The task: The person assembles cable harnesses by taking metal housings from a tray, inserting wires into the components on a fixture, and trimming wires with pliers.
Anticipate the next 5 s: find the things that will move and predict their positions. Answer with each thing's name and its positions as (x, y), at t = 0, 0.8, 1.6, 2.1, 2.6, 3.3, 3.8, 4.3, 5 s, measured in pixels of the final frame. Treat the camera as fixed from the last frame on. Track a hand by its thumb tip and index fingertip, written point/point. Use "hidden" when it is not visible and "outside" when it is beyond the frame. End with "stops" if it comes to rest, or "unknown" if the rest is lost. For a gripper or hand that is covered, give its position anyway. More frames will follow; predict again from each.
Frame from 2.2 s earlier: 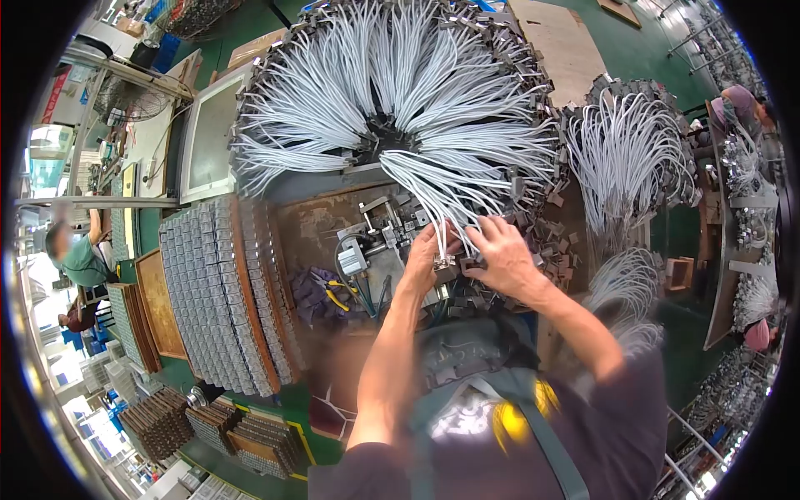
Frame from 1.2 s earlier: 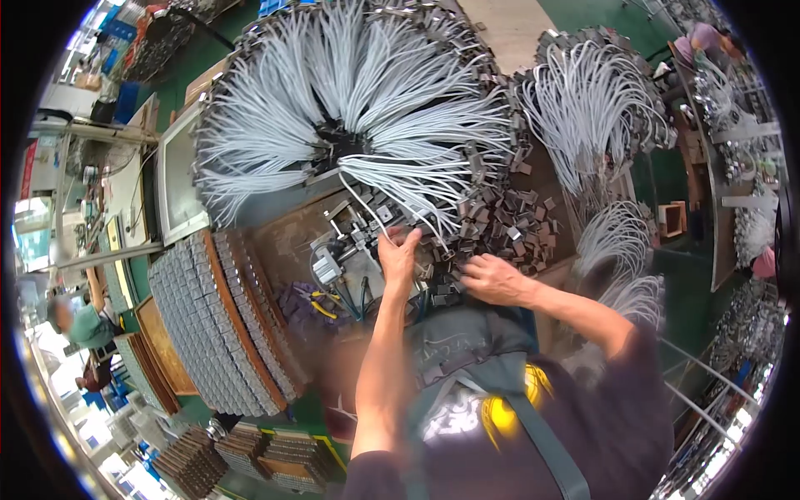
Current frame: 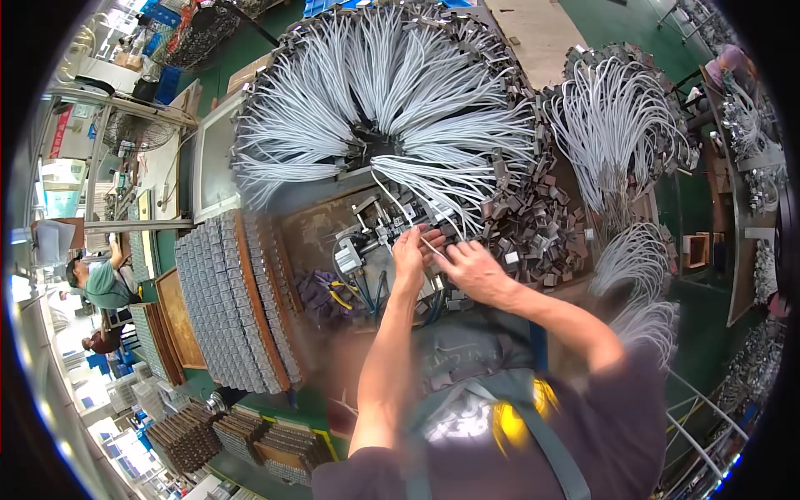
white sleeved cable: (396, 203) (387, 200) (384, 212) (378, 206) (367, 206) (369, 206) (373, 204) (381, 200) (390, 187)
small metal housing: hidden hidden hidden (212, 384) (358, 280) (371, 284) (368, 284) (383, 278) (380, 255)
left hand: (413, 226)/(424, 226) (352, 252)/(355, 244) (221, 381)/(213, 375) (213, 382)/(202, 380) (365, 293)/(352, 267) (379, 293)/(372, 266) (378, 287)/(364, 264) (382, 274)/(375, 268) (382, 253)/(371, 252)
right hand: (454, 270)/(445, 255) (413, 239)/(410, 235) (427, 272)/(419, 265) (412, 283)/(412, 269) (376, 277)/(368, 259) (379, 276)/(366, 255) (368, 266)/(371, 260) (372, 253)/(380, 257) (394, 255)/(398, 232)

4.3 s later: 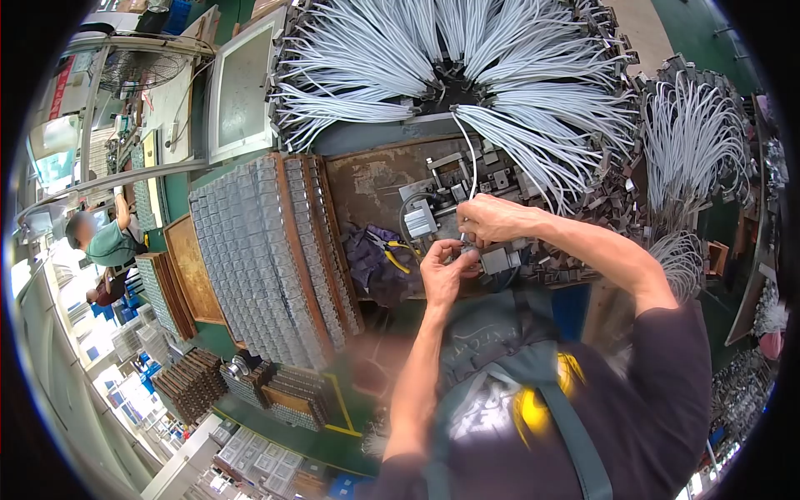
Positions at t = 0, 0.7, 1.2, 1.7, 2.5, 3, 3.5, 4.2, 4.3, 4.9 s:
white sleeved cable: (474, 162) (487, 149) (481, 146) (476, 156) stops
white sleeved cable: hidden hidden hidden hidden (525, 176) (525, 168) (507, 173) (485, 199) (492, 188) (514, 180)
small metal housing: (466, 252) (462, 223) (473, 214) stops
left hand: (472, 251)/(460, 241) (473, 226)/(451, 218) (464, 233)/(447, 224) (476, 236)/(461, 225) (496, 244)/(488, 233) (465, 245)/(458, 229) (273, 314)/(263, 306) (242, 337)/(234, 326) (243, 338)/(234, 329) (230, 310)/(208, 300)
right hand: (465, 227)/(470, 231) (487, 230)/(493, 204) (481, 221)/(479, 199) (546, 179)/(555, 174) (550, 201)/(539, 189) (558, 203)/(559, 195) (542, 229)/(546, 211) (516, 289)/(504, 263) (516, 281)/(509, 250) (573, 234)/(569, 222)

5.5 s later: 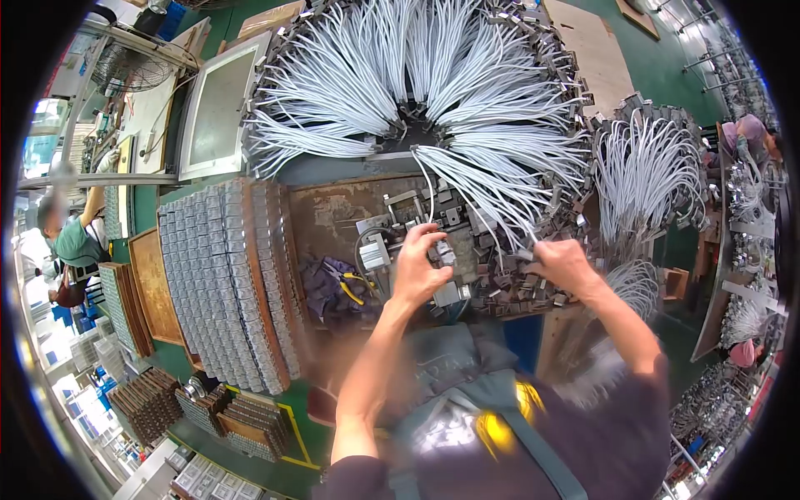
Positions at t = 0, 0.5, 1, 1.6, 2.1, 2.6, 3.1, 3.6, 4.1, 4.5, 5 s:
white sleeved cable: (431, 187) (398, 181) (389, 198) stops
white sleeved cable: (488, 203) (457, 206) (440, 210) (438, 217) (439, 215) (445, 216) (444, 217) (447, 216) (451, 202) (447, 188) (437, 192)
small metal housing: (442, 254) (423, 273) (403, 291) (407, 314) (415, 308) (419, 306) (422, 302) (426, 298) (430, 273) (422, 252) (418, 246)
left hand: (447, 267)/(443, 236) (377, 246)/(379, 219) (414, 310)/(406, 276) (416, 326)/(411, 292) (429, 316)/(407, 289) (429, 315)/(416, 293) (427, 306)/(419, 294) (428, 300)/(422, 290) (433, 265)/(424, 261) (436, 253)/(414, 242) (424, 244)/(408, 237)
right hand: (531, 266)/(537, 252) (474, 293)/(457, 272) (420, 299)/(412, 280) (429, 311)/(423, 290) (426, 289)/(428, 290) (431, 289)/(432, 290) (431, 285)/(432, 283) (433, 284)/(434, 282) (433, 288)/(445, 263) (444, 258)/(443, 238) (436, 251)/(437, 237)

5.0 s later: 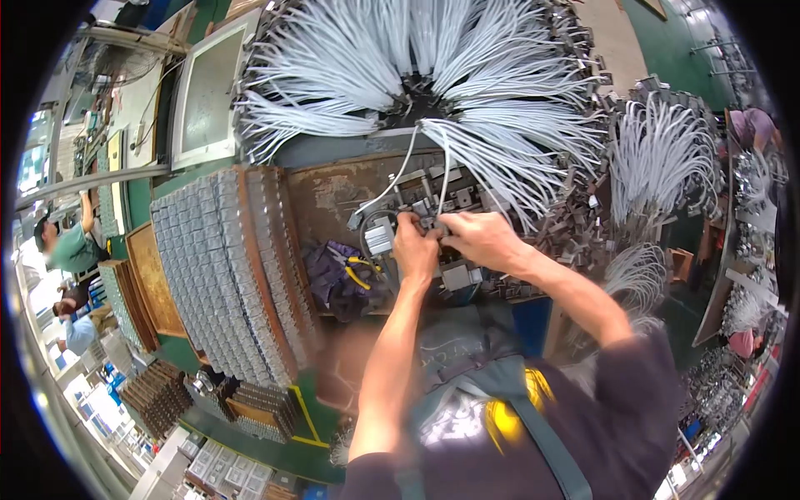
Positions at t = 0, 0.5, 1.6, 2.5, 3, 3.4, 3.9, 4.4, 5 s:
white sleeved cable: (446, 171) (396, 188) stops
white sleeved cable: hidden hidden hidden (444, 201) (466, 186) (460, 186) (449, 193) (444, 190) (439, 185)
small metal housing: (426, 227) (355, 220) stops
small metal housing: hidden hidden hidden hidden (194, 352) (332, 268) (432, 271) stops
left hand: (433, 228)/(416, 221) (426, 245)/(410, 238) (350, 218)/(340, 201) (196, 349)/(187, 342) (191, 351)/(181, 347) (339, 271)/(326, 244) (447, 290)/(438, 255) (442, 291)/(435, 256) (445, 284)/(431, 255)
right hand: (448, 237)/(450, 223) (549, 156)/(548, 154) (542, 155)/(554, 155) (467, 290)/(450, 259) (508, 255)/(498, 249) (509, 259)/(498, 244) (450, 272)/(439, 250) (448, 274)/(430, 249) (445, 255)/(445, 246)

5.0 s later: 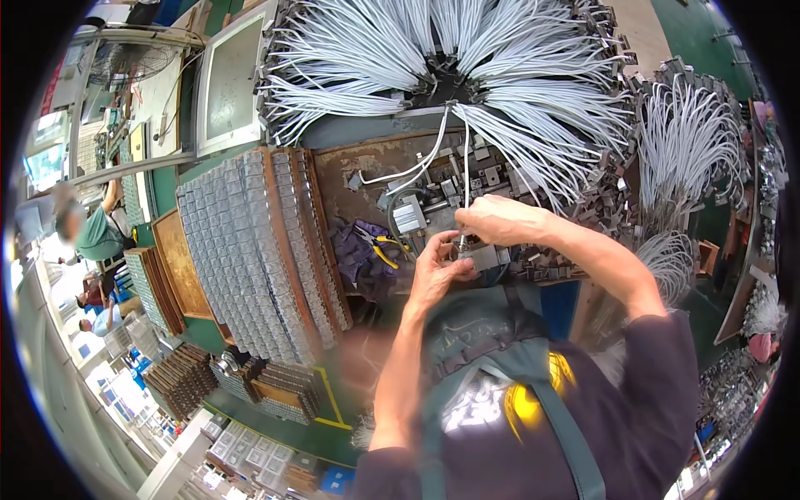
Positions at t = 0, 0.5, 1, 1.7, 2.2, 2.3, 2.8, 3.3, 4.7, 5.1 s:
white sleeved cable: (466, 162) (478, 162) (470, 150) (467, 148) (441, 157) stops
white sleeved cable: hidden hidden hidden hidden hidden (513, 165) (505, 170) (505, 170) (484, 175) (486, 178)
small metal housing: (458, 251) (466, 240) (454, 213) (454, 204) (384, 199) stops
left hand: (472, 263)/(459, 234) (469, 237)/(463, 233) (474, 214)/(449, 204) (464, 206)/(444, 195) (455, 230)/(437, 214) (432, 233)/(414, 218) (209, 325)/(197, 323) (227, 318)/(217, 313) (465, 281)/(460, 242) (465, 284)/(464, 250)
right hand: (473, 233)/(473, 224) (474, 255)/(489, 231) (483, 226)/(483, 204) (485, 219)/(485, 213) (554, 187)/(563, 187) (541, 196)/(546, 207) (513, 246)/(518, 229) (486, 258)/(493, 243) (479, 270)/(469, 249) (482, 270)/(472, 247)

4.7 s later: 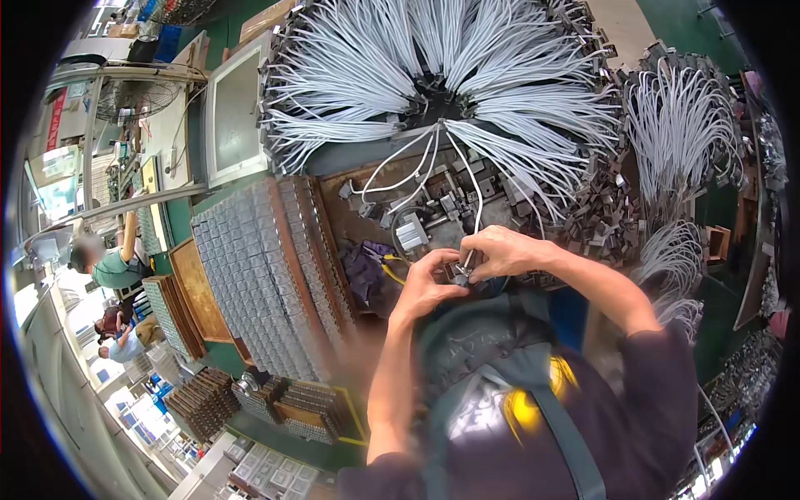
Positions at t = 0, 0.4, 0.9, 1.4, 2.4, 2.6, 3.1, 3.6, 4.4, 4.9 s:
white sleeved cable: (478, 187) (478, 191) (476, 191) (485, 192) (465, 162) (470, 158) (469, 158) (466, 166) stops
white sleeved cable: hidden hidden hidden hidden hidden hidden hidden hidden (498, 189) (486, 203)
small metal housing: (455, 275) (458, 282) (463, 278) (471, 270) (451, 222) (453, 222) (454, 220) (457, 220) (464, 222) (464, 222)
left hand: (466, 291)/(459, 254) (466, 294)/(462, 261) (469, 287)/(459, 266) (473, 278)/(465, 264) (463, 225)/(449, 219) (463, 221)/(447, 217) (465, 221)/(446, 217) (464, 221)/(444, 216) (234, 323)/(221, 323) (240, 333)/(233, 325)
right hand: (477, 279)/(467, 260) (480, 279)/(469, 258) (470, 258)/(470, 257) (478, 254)/(475, 252) (473, 225)/(469, 217) (473, 225)/(455, 192) (470, 224)/(444, 183) (536, 252)/(530, 212) (527, 268)/(527, 259) (507, 283)/(505, 272)

